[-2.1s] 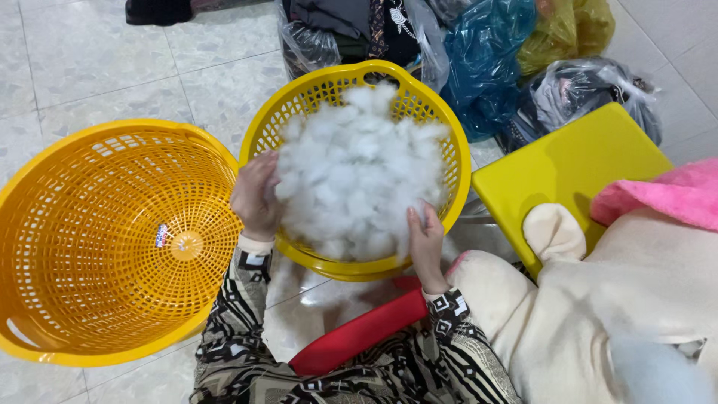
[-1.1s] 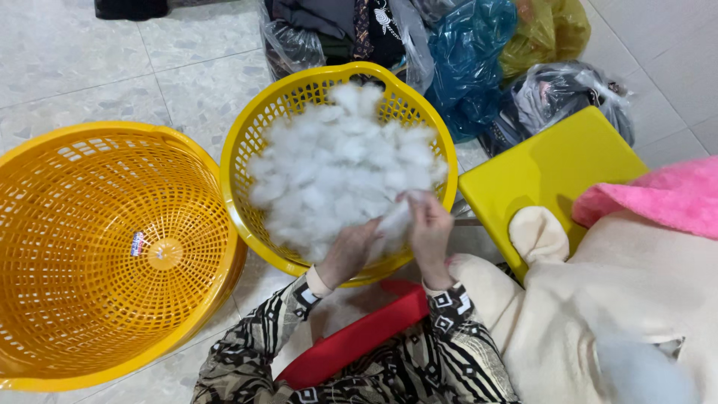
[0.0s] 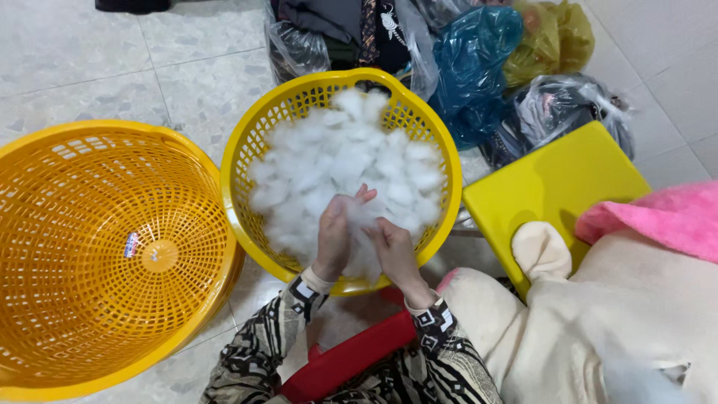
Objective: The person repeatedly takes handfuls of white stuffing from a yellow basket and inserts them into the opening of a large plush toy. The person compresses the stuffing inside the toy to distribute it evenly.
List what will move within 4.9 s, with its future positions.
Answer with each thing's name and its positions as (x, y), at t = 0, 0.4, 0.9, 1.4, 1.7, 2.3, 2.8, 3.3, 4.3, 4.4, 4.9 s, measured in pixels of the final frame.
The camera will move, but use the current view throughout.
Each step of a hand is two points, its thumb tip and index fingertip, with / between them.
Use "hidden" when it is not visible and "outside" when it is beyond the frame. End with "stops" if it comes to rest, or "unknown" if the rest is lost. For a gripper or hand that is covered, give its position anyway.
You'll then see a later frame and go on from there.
white stuffing clump: (359, 230) (432, 196) hidden hidden hidden hidden hidden hidden hidden hidden hidden
white stuffing clump: (639, 382) (639, 382) (639, 382) (639, 382) (639, 382) (652, 374) (637, 367) (615, 332) (455, 261) (427, 254) (387, 243)
left hand: (344, 196)/(360, 195) (299, 99)/(308, 83) (356, 167)/(343, 129) (479, 227)/(481, 171) (626, 391)/(684, 328) (627, 351)/(658, 357) (610, 380)/(663, 337) (591, 320)/(607, 313) (438, 260)/(442, 237) (424, 261)/(423, 223) (399, 261)/(400, 234)
right hand: (368, 228)/(368, 223) (431, 204)/(433, 188) (380, 195)/(393, 164) (673, 299)/(713, 245) outside (573, 375)/(704, 376) (568, 369)/(649, 348) (566, 344)/(692, 360) (451, 276)/(494, 225) (425, 253)/(439, 222) (399, 223)/(393, 210)

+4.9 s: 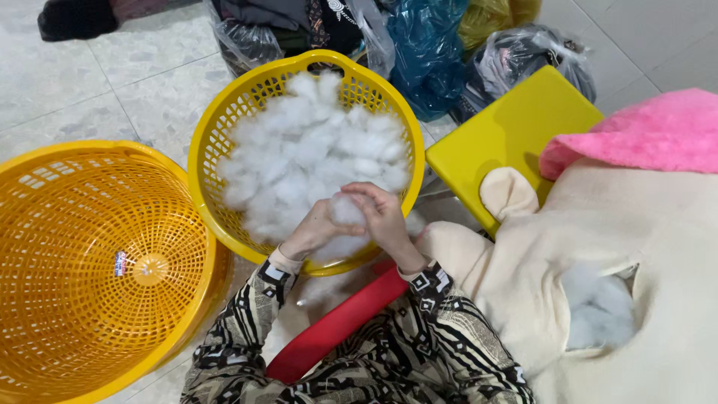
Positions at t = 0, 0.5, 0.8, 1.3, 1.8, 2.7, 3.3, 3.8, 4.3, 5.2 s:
white stuffing clump: (347, 215) (302, 212) (300, 207) (317, 203) (346, 202) (347, 202) (348, 199) (325, 222) (301, 207) (222, 186)
left hand: (363, 232)/(361, 207) (309, 203)/(306, 186) (299, 197)/(291, 178) (293, 179)/(307, 177) (260, 162)/(225, 139) (238, 98)/(231, 84) (358, 212)/(357, 183) (325, 215)/(327, 203) (299, 201)/(304, 191) (202, 188)/(210, 171)
right hand: (355, 195)/(348, 183) (406, 116)/(404, 100) (345, 186)/(360, 166) (314, 211)/(321, 197) (336, 213)/(348, 181) (347, 202)/(356, 186) (363, 196)/(354, 187) (445, 126)/(454, 118) (344, 183)/(356, 153) (333, 199)/(331, 197)

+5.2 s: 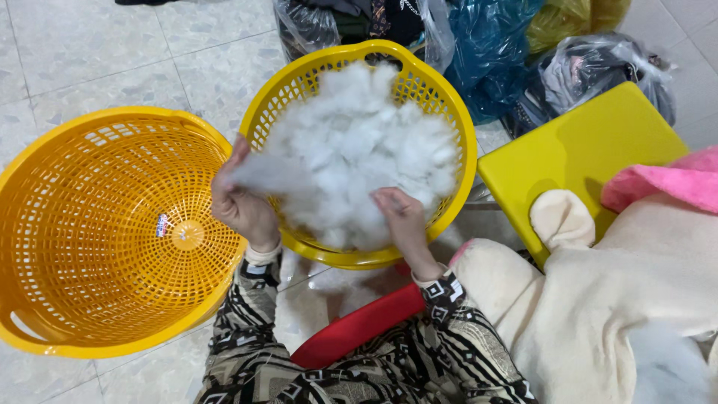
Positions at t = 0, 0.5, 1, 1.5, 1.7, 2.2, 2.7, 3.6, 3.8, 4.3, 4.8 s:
white stuffing clump: (269, 175) (387, 204) (448, 164) hidden hidden hidden hidden hidden hidden hidden hidden
white stuffing clump: hidden hidden hidden hidden hidden hidden (698, 379) (698, 379) (661, 361) outside outside
left hand: (250, 176)/(259, 159) (332, 203)/(323, 175) (316, 174)/(320, 161) (364, 88)/(350, 46) (368, 100)/(355, 60) (363, 169)/(362, 138) (375, 125)/(370, 89) (625, 386)/(711, 344) (622, 342)/(657, 338) (704, 379)/outside outside
right hand: (374, 201)/(371, 198) (383, 210)/(385, 187) (449, 164)/(447, 155) (399, 167)/(413, 137) (377, 149)/(401, 110) (374, 175)/(384, 160) (421, 167)/(424, 129) outside outside outside outside

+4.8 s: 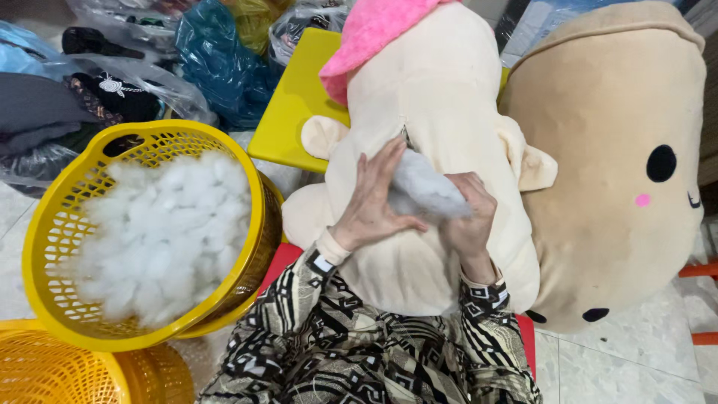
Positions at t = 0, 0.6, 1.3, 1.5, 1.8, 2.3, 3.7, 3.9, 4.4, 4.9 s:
white stuffing clump: (426, 187) (508, 188) (212, 178) (180, 224) (201, 242) (153, 273) (220, 234) (220, 225) (220, 203) (197, 219)
left hand: (425, 228)/(401, 146) (421, 215)/(429, 161) (205, 196)/(243, 179) (194, 228)/(187, 212) (225, 253)/(199, 229) (180, 261)/(183, 256) (19, 267)/outside (113, 226)/(67, 209) (140, 241)/(111, 230) (213, 235)/(197, 214)
right hand: (441, 197)/(443, 180) (571, 175)/(570, 172) (244, 228)/(225, 197) (220, 247)/(200, 222) (208, 224)/(204, 214) (207, 122)/(206, 119) (214, 221)/(214, 211) (214, 214)/(214, 206) (232, 192)/(227, 189) (221, 208)/(226, 182)

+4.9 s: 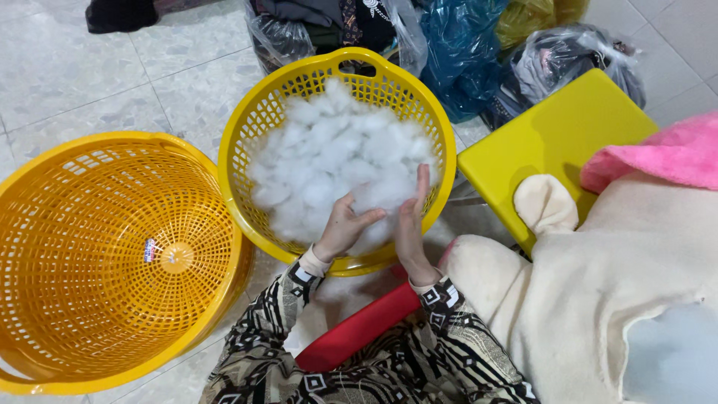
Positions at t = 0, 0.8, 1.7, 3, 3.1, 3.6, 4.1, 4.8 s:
white stuffing clump: (390, 196) (320, 237) (357, 198) (422, 200) (408, 197) (359, 214) (320, 203) (399, 201)
left hand: (384, 213)/(381, 182) (325, 220)/(326, 216) (325, 213)/(355, 189) (370, 128)/(359, 108) (378, 158)/(377, 134) (358, 209)/(364, 204) (311, 200)/(315, 183) (262, 188)/(251, 162)
right hand: (411, 198)/(423, 171) (457, 160)/(456, 165) (359, 212)/(363, 184) (426, 185)/(416, 180) (421, 183)/(410, 176) (480, 159)/(481, 150) (380, 204)/(383, 190) (393, 204)/(394, 191)

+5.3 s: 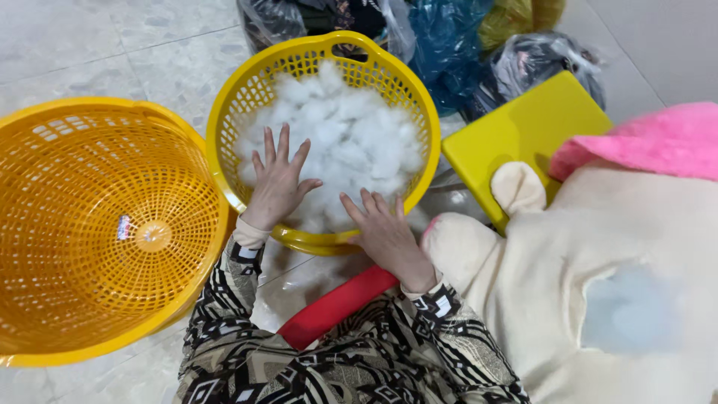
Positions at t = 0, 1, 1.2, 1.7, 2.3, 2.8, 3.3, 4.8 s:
white stuffing clump: (634, 309) (602, 288) (622, 289) (626, 275) (570, 213) (444, 106) (373, 171) (351, 179)
left hand: (322, 185)/(308, 142) (600, 295)/(614, 282) (615, 285)/(621, 287) (600, 320)/(682, 239) (581, 207)/(594, 189) (458, 105)/(459, 79) (382, 190)/(386, 175) (327, 135)/(346, 144)
right hand: (348, 241)/(344, 194) (619, 324)/outside (552, 281)/(668, 272) (569, 288)/(680, 282) (548, 276)/(640, 265) (588, 275)/(663, 237) (375, 168)/(370, 128) (365, 184)/(354, 176)

